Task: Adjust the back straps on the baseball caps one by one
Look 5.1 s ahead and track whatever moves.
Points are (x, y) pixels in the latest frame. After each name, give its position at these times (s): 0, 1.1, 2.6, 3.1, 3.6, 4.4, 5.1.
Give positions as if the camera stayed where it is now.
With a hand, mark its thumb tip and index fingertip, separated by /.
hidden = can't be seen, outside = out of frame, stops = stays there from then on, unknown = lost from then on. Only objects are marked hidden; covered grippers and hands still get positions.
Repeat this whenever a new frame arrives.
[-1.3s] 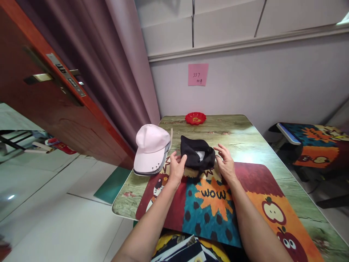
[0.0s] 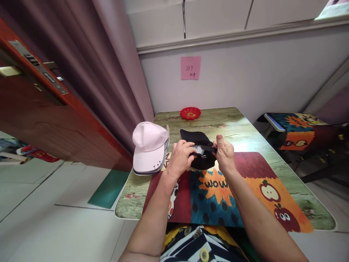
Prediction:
black baseball cap: (200, 150) (195, 149) (195, 138) stops
left hand: (195, 155)/(198, 154) (195, 148)/(196, 150) (192, 136)/(189, 133) (195, 137)/(193, 133) (198, 137)/(195, 133) (197, 141)/(196, 137) (195, 141)/(196, 138)
right hand: (220, 134)/(214, 147) (194, 146)/(197, 147) (205, 131)/(205, 133) (197, 131)/(198, 137) (197, 132)/(199, 139) (202, 135)/(200, 134) (192, 137)/(198, 138)

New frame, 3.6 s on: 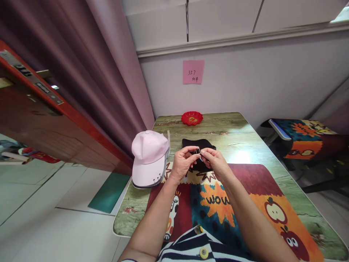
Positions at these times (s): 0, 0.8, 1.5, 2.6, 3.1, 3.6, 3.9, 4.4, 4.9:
left hand: (201, 155)/(199, 149) (201, 158)/(199, 152) (198, 158)/(199, 153) (199, 157)/(199, 151) (193, 147)/(195, 145) (195, 153)/(193, 151) (189, 157)/(187, 157) (188, 156)/(186, 155) (189, 148)/(194, 151)
right hand: (200, 150)/(202, 156) (205, 151)/(203, 150) (196, 155)/(202, 155) (216, 147)/(208, 144) (210, 150)/(211, 158) (194, 158)/(194, 150) (193, 158)/(194, 152) (198, 159)/(199, 149) (196, 157)/(193, 153)

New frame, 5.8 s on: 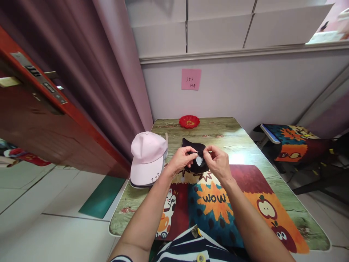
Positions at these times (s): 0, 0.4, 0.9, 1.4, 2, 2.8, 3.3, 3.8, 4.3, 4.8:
left hand: (199, 155)/(197, 156) (198, 156)/(197, 156) (199, 158)/(197, 156) (197, 158)/(198, 156) (198, 157)/(197, 154) (197, 158)/(198, 155) (193, 159)/(194, 154) (191, 156)/(189, 159) (186, 155)/(184, 156) (192, 155)/(193, 152)
right hand: (204, 151)/(205, 156) (203, 151)/(205, 155) (202, 154)/(204, 158) (202, 154)/(205, 159) (202, 154)/(204, 158) (199, 154)/(201, 158) (192, 158)/(194, 150) (193, 156)/(192, 152) (196, 157)/(195, 153) (195, 159)/(194, 147)

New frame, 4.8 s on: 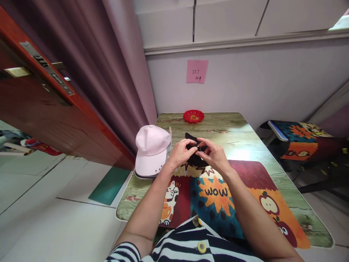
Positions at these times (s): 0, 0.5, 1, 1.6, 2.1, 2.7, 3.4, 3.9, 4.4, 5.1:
black baseball cap: (197, 151) (198, 150) (196, 149) (197, 150) (198, 151) (206, 151) (229, 133) (254, 148) (254, 151) (254, 151)
left hand: (196, 149)/(197, 146) (195, 147)/(193, 149) (193, 147)/(193, 150) (179, 147)/(187, 140) (177, 146)/(189, 140) (186, 138)/(188, 139) (195, 147)/(199, 151) (199, 162)/(200, 162) stops
right hand: (198, 153)/(197, 141) (204, 146)/(204, 151) (204, 148)/(202, 149) (224, 150)/(216, 138) (215, 151)/(205, 143) (220, 139)/(216, 143) (245, 153)/(244, 150) (266, 163)/(267, 164) (273, 167)/(283, 171) (247, 158)/(276, 154)

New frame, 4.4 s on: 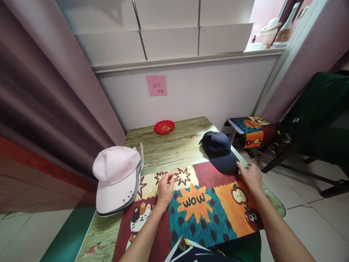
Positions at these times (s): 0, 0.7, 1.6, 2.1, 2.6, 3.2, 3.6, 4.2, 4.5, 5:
pink baseball cap: (116, 177) (116, 177) (116, 177) (120, 177) (150, 168) (176, 148) (175, 162) (185, 170) (184, 164) (174, 164)
left hand: (173, 177)/(175, 176) (173, 178)/(175, 177) (119, 159)/(93, 152) (118, 164)/(104, 157) (146, 158)/(130, 145) (180, 162)/(160, 153) (177, 179)/(165, 165) (175, 170)/(187, 160) (183, 175)/(186, 169) (166, 164)/(164, 166)
right hand: (237, 162)/(245, 162) (215, 159)/(236, 150) (187, 163)/(188, 161) (187, 163)/(187, 161) (189, 162)/(182, 162) (189, 159)/(187, 151) (186, 159)/(189, 148) (182, 162)/(179, 163) (194, 161)/(193, 164) (177, 170)/(179, 172)

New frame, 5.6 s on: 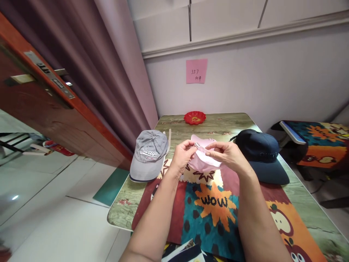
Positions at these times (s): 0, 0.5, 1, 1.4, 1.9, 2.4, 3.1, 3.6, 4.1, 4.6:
left hand: (199, 148)/(198, 147) (201, 148)/(198, 145) (199, 147)/(200, 145) (200, 150)/(203, 139) (201, 149)/(199, 145) (203, 150)/(199, 145) (202, 152)/(201, 147) (201, 152)/(199, 147) (202, 154)/(202, 149) (203, 153)/(201, 149)
right hand: (204, 153)/(206, 151) (211, 141)/(208, 143) (206, 142)/(207, 148) (205, 143)/(204, 147) (204, 144)/(206, 152) (201, 146)/(205, 154) (202, 148)/(203, 155) (200, 147)/(202, 152) (200, 149)/(202, 153) (201, 149)/(203, 149)

